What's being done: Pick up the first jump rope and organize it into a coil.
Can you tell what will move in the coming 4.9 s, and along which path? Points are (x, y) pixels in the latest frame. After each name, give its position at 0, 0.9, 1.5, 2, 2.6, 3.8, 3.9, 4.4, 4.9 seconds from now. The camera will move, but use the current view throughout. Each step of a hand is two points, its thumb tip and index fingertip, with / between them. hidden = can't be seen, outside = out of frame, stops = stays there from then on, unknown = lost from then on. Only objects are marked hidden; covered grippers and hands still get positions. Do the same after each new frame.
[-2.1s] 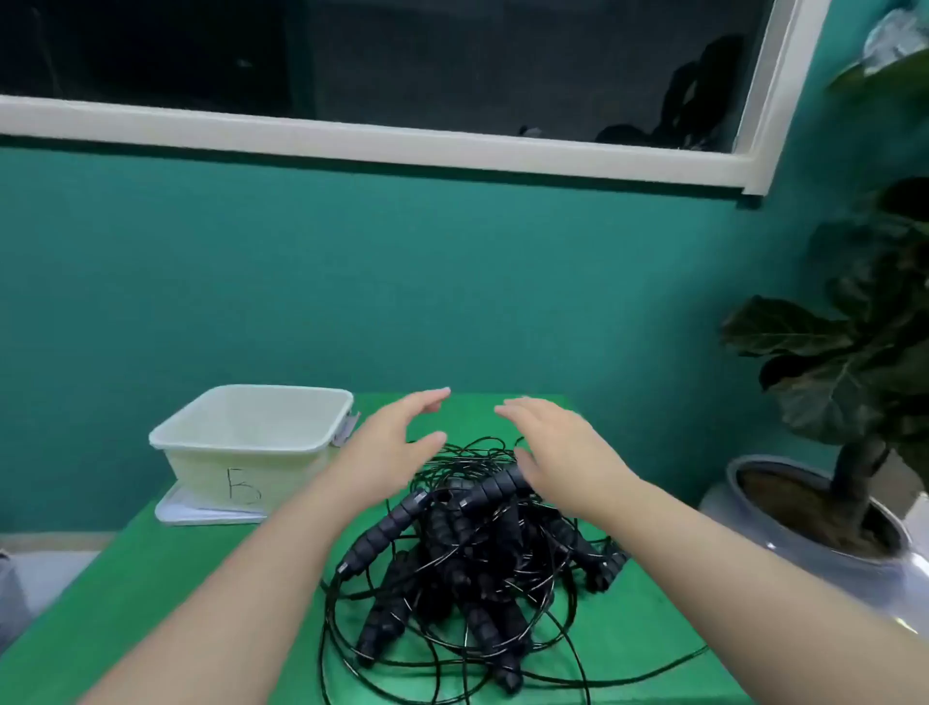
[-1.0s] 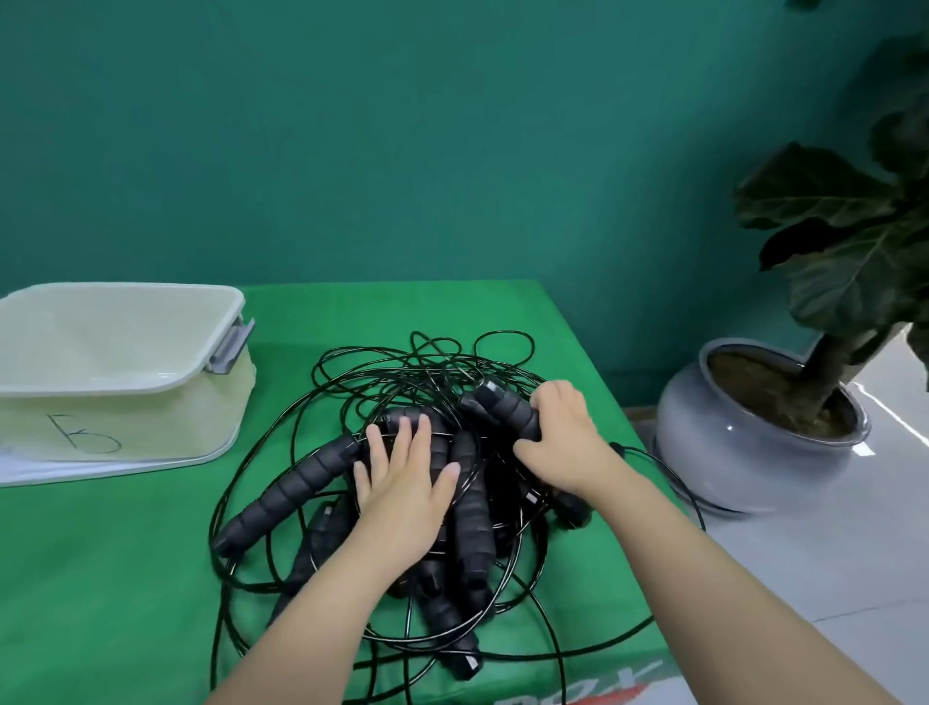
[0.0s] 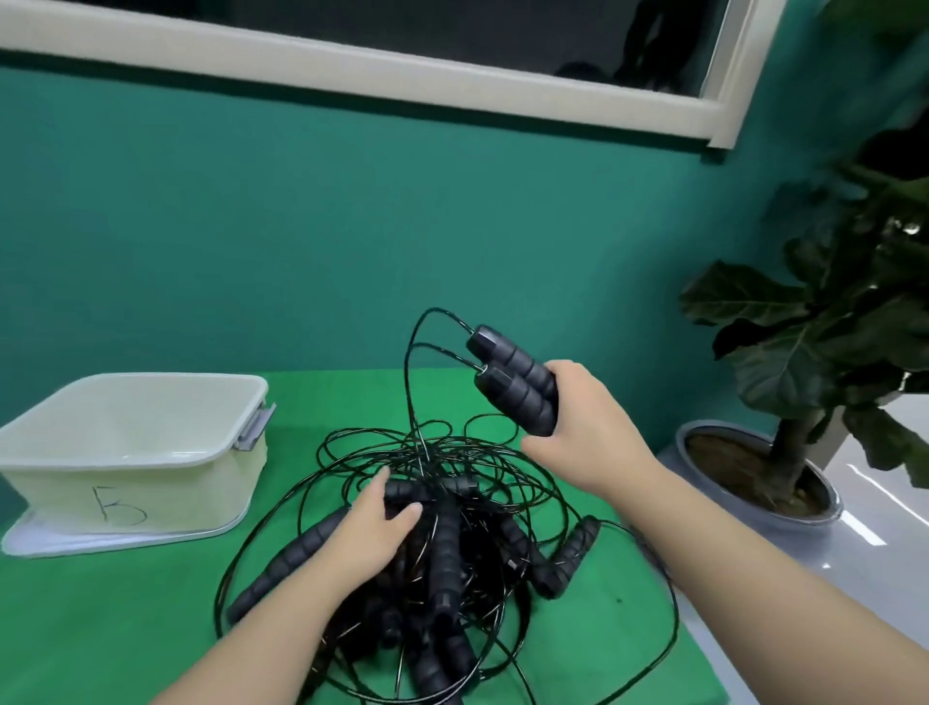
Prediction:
black jump rope with foam handles: (520, 385) (514, 476) (632, 616) outside outside outside outside (530, 653) (511, 515)
left hand: (423, 498)/(385, 457) (195, 296)/(187, 298) outside outside outside outside outside (142, 589)/(158, 590) (261, 521)/(271, 535)
right hand: (533, 435)/(544, 406) (526, 519)/(534, 458) (597, 599)/(643, 567) (579, 660)/(611, 664) outside outside outside outside/(532, 677) (495, 573)/(511, 543)

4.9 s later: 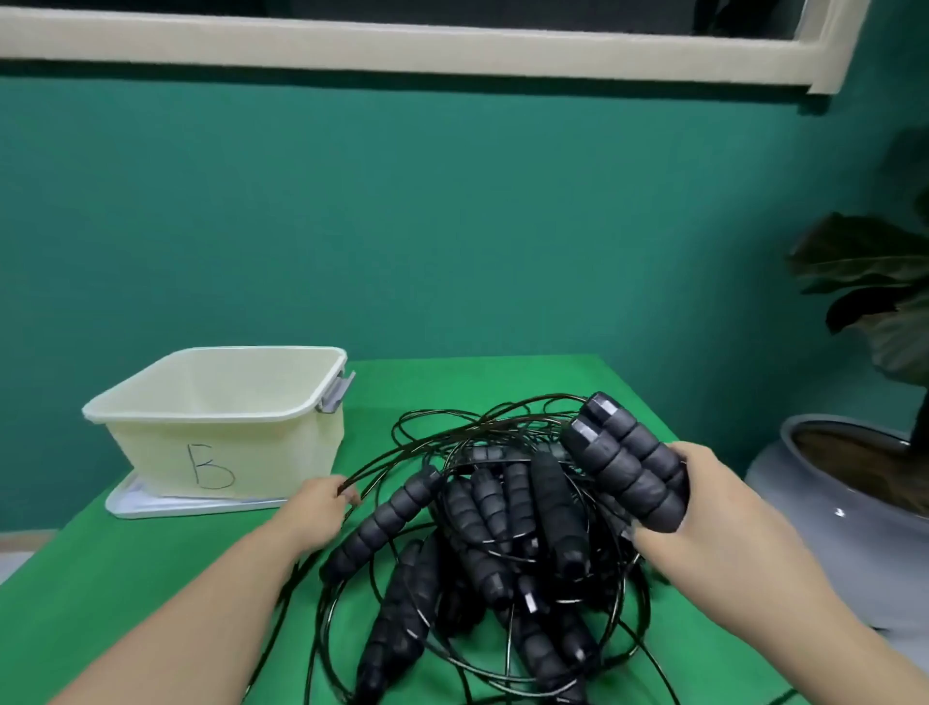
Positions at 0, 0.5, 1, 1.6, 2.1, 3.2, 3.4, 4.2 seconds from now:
black jump rope with foam handles: (633, 465) (633, 430) (694, 373) (567, 435) (408, 446) (574, 620) (580, 600) (486, 670)
left hand: (347, 483)/(357, 500) (345, 440)/(361, 449) (243, 213)/(286, 221) outside/(91, 260) (224, 442)/(210, 385) (406, 639)/(444, 588) outside/(523, 614) (297, 645)/outside
right hand: (629, 518)/(649, 481) (626, 480)/(645, 426) (662, 446)/(693, 394) (543, 536)/(582, 481) (402, 532)/(430, 476) (499, 704)/(519, 636) (512, 628)/(495, 598) outside/(471, 656)

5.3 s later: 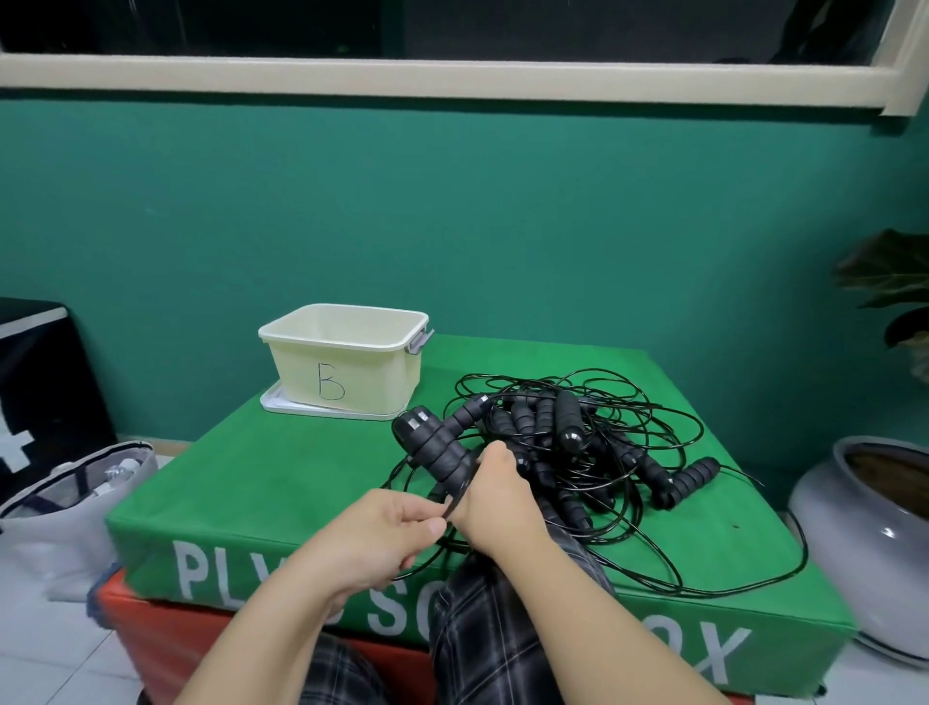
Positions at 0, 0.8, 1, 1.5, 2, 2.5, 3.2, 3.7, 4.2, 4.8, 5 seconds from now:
black jump rope with foam handles: (446, 459) (442, 473) (433, 468) (444, 467) (445, 470) (440, 470) (469, 462) (456, 475) (456, 469) (486, 458) (480, 459)
left hand: (442, 517)/(465, 512) (438, 501)/(425, 542) (426, 505)/(426, 545) (427, 501)/(454, 495) (426, 491)/(430, 513) (436, 495)/(437, 528) (423, 497)/(444, 475) (437, 494)/(452, 503) (449, 496)/(457, 524) (417, 507)/(435, 497) (389, 489)/(393, 497)
right hand: (451, 495)/(478, 467) (443, 498)/(450, 503) (459, 483)/(478, 464) (448, 502)/(461, 470) (470, 476)/(458, 499) (426, 524)/(464, 444) (469, 485)/(478, 441) (481, 488)/(475, 454) (463, 502)/(477, 449) (469, 490)/(499, 450) (463, 492)/(491, 450)

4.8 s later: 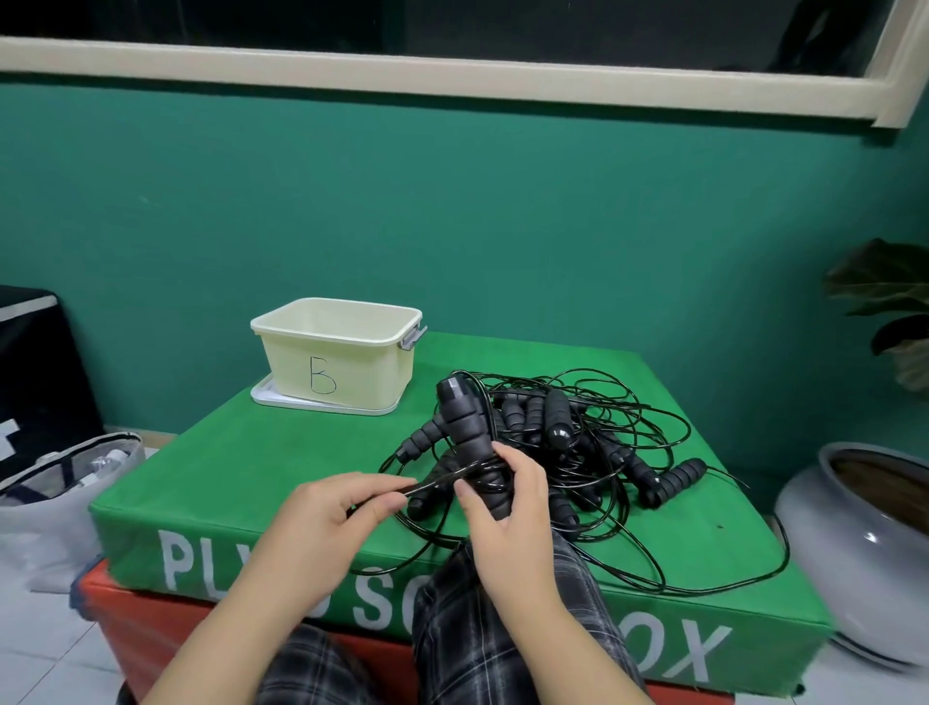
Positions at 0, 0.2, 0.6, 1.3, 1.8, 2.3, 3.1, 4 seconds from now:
black jump rope with foam handles: (473, 452) (468, 452) (455, 459) (435, 476) (455, 464) (451, 467) stops
left hand: (403, 498)/(421, 489) (376, 481)/(380, 488) (431, 475)/(436, 495) (410, 491)/(440, 485) (420, 471)/(433, 455) (423, 478)/(440, 478) (424, 477)/(413, 467) (439, 486)/(427, 507)
right hand: (456, 484)/(487, 444) (450, 486)/(479, 444) (443, 494)/(468, 449) (462, 494)/(462, 460) (480, 484)/(478, 458) (487, 476)/(469, 447) (447, 504)/(466, 444) (427, 515)/(480, 435)

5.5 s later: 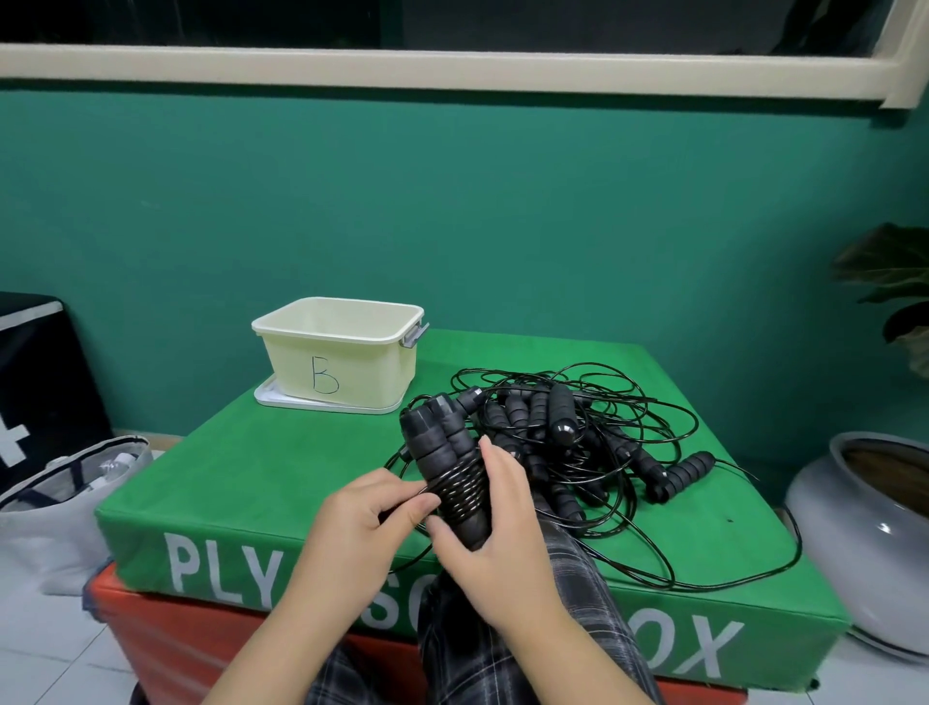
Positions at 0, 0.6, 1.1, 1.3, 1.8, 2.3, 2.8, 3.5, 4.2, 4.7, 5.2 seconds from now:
black jump rope with foam handles: (453, 472) (462, 467) (448, 473) (442, 474) (446, 476) (436, 476) (431, 485) (440, 483) (452, 478) (445, 488) (449, 481)
left hand: (434, 498)/(447, 500) (418, 495)/(422, 488) (421, 480)/(422, 504) (427, 480)/(426, 515) (447, 477)/(413, 519) (430, 468)/(409, 499) (411, 495)/(398, 541) (415, 496)/(432, 505) (425, 500)/(443, 486) (431, 482)/(429, 460) (429, 488)/(430, 469)
right hand: (429, 513)/(472, 435) (456, 496)/(480, 453) (468, 491)/(471, 450) (474, 480)/(468, 443) (414, 520)/(477, 428) (417, 531)/(458, 452) (424, 516)/(446, 455) (468, 492)/(452, 459) (425, 515)/(474, 433) (444, 515)/(451, 457) (478, 485)/(472, 448)

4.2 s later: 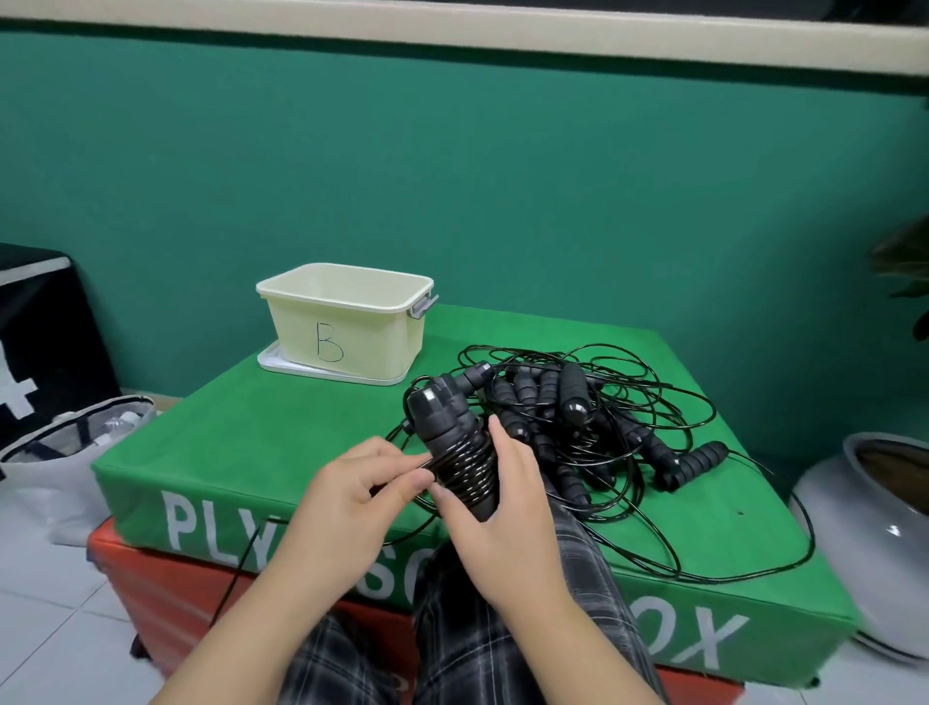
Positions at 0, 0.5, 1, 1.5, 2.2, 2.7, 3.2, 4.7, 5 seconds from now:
black jump rope with foam handles: (457, 451) (449, 461) (454, 454) (463, 449) (438, 473) (452, 470) (441, 465) (464, 444) (483, 439)
left hand: (427, 472)/(448, 459) (435, 454)/(434, 431) (432, 459)/(435, 440) (423, 469)/(446, 439) (413, 473)/(425, 441) (425, 467)/(427, 474) (420, 464)/(424, 474) (440, 459)/(443, 442) (459, 467)/(472, 445)
right hand: (427, 488)/(482, 406) (447, 488)/(457, 429) (485, 460)/(480, 420) (444, 480)/(490, 402) (422, 513)/(441, 427) (487, 457)/(469, 433) (417, 507)/(458, 412) (482, 460)/(488, 400) (442, 476)/(524, 406)

